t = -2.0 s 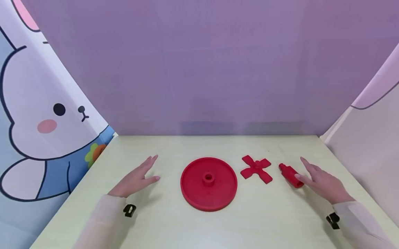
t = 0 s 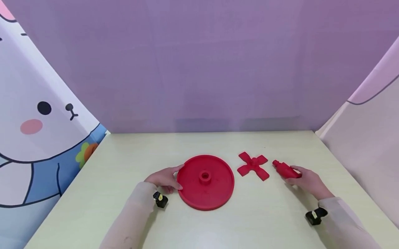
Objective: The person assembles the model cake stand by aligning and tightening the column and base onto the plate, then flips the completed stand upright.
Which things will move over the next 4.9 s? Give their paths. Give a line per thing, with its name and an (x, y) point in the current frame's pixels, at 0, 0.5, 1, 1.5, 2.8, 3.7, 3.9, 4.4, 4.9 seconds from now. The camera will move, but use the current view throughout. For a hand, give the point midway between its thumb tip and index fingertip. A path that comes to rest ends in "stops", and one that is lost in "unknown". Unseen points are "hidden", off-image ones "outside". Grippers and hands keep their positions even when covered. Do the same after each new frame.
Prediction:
red cylindrical column: (286, 171) (286, 171) (279, 165) (260, 167) (223, 169) (215, 168) (212, 168) (209, 167) (207, 169)
right hand: (288, 174) (290, 169) (283, 164) (264, 166) (227, 166) (217, 163) (213, 162) (205, 162) (200, 165)

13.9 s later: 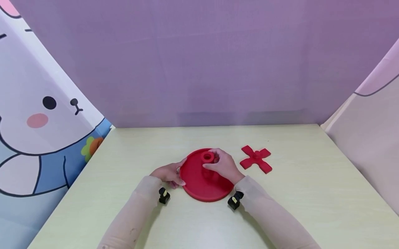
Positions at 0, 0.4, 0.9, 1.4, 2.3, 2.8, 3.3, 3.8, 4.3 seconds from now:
right hand: (205, 159) (204, 159) (230, 154) (256, 158) (262, 165) (260, 167) (260, 167) (261, 164) (261, 159)

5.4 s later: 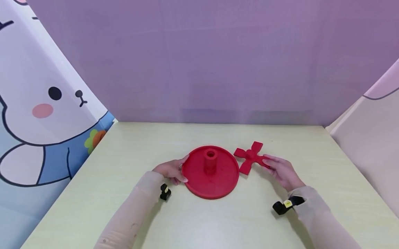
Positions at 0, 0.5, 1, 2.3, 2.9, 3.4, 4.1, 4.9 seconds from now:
red cross-shaped base: (251, 157) (244, 152) (234, 147) (215, 146) (213, 146) stops
right hand: (262, 157) (256, 152) (246, 147) (226, 149) (222, 152) (219, 156) (218, 158) (215, 162)

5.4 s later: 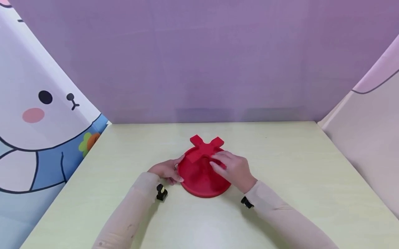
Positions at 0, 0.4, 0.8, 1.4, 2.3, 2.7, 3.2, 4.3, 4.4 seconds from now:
right hand: (211, 160) (215, 146) (209, 151) (207, 154) (209, 152) (208, 154) (205, 154) (213, 153) (213, 154)

